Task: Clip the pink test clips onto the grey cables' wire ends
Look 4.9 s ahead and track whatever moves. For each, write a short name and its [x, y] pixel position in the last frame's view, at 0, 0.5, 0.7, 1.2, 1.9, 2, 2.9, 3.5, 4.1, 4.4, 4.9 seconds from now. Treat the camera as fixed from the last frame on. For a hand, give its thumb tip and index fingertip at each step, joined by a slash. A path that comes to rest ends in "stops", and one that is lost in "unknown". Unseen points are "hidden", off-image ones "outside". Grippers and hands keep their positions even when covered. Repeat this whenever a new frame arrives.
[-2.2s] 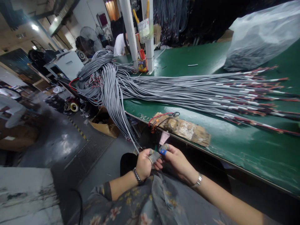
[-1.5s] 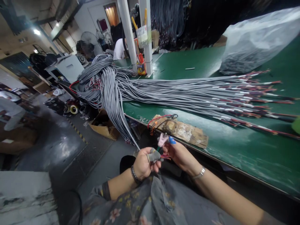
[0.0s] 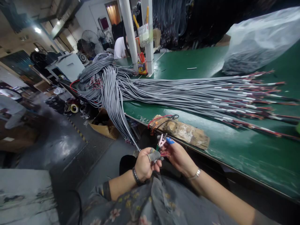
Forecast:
left hand: [161, 151]/[157, 158] [161, 151]/[157, 157] [162, 151]/[157, 157] [160, 151]/[157, 157] [160, 151]/[156, 156] [160, 152]/[156, 157] [158, 149]/[155, 155] [158, 154]/[155, 159] [166, 160]/[160, 163] [163, 154]/[159, 160] [158, 153]/[156, 159]
right hand: [166, 137]/[161, 141] [166, 136]/[160, 140] [165, 136]/[159, 138] [166, 136]/[161, 140] [166, 136]/[159, 138] [168, 135]/[159, 138] [166, 135]/[160, 139] [165, 148]/[161, 152] [160, 154]/[160, 157] [161, 154]/[161, 156] [157, 153]/[160, 156]

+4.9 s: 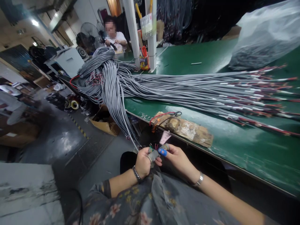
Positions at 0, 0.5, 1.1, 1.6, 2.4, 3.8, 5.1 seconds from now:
left hand: [160, 150]/[157, 156] [157, 149]/[155, 154] [163, 146]/[161, 151] [164, 148]/[161, 153] [161, 147]/[159, 152] [164, 151]/[160, 156] [160, 149]/[157, 154]
right hand: [159, 150]/[161, 153] [162, 155]/[163, 156] [169, 134]/[162, 138] unknown

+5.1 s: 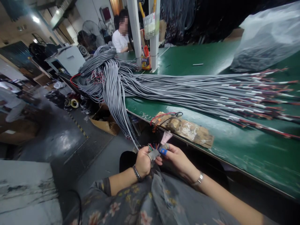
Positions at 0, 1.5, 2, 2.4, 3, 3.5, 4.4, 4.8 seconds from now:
right hand: [159, 149]/[162, 153] [157, 148]/[158, 151] [172, 138]/[167, 144] [168, 135]/[165, 142] [172, 132]/[164, 142] [174, 132]/[162, 137] [170, 132]/[162, 135] [169, 134]/[163, 138]

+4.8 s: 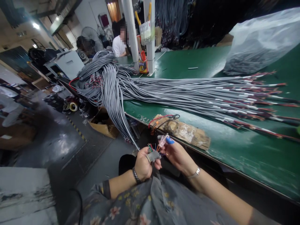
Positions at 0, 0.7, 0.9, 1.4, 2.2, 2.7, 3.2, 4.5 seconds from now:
left hand: [159, 151]/[156, 156] [160, 150]/[158, 154] [159, 151]/[156, 156] [157, 147]/[155, 151] [161, 150]/[156, 154] [165, 159]/[159, 161] [159, 153]/[155, 156] [164, 151]/[161, 155]
right hand: [166, 137]/[161, 141] [167, 137]/[159, 139] [170, 134]/[161, 140] [165, 137]/[161, 140] [169, 134]/[161, 138] [158, 155]/[159, 156] [163, 153]/[162, 153] [167, 135]/[161, 139]

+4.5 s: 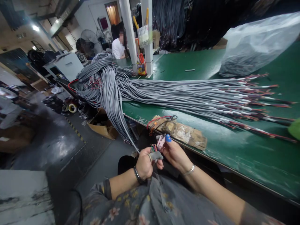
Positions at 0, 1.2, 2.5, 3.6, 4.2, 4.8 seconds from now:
left hand: [162, 151]/[159, 156] [159, 151]/[157, 155] [156, 150]/[155, 156] [147, 128]/[149, 124] [164, 110]/[168, 101] [158, 113]/[158, 107]
right hand: [165, 135]/[159, 139] [168, 135]/[158, 140] [164, 137]/[158, 139] [209, 126]/[204, 127] [211, 125]/[203, 125] [210, 122]/[201, 124]

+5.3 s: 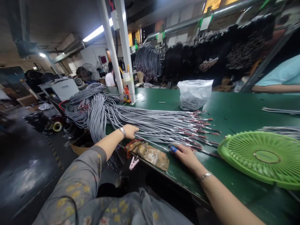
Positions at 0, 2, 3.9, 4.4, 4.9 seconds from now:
bunch of grey cables: [150, 140] [77, 122] [113, 169] [93, 180] [111, 177]
left hand: [133, 136]/[136, 134] [87, 111]/[91, 115] [117, 175]/[115, 178] [103, 173]/[113, 174] [119, 182]/[118, 179]
right hand: [169, 147]/[167, 149] [168, 152]/[174, 158] [133, 164]/[134, 155] [124, 182]/[128, 190] [113, 178]/[114, 181]

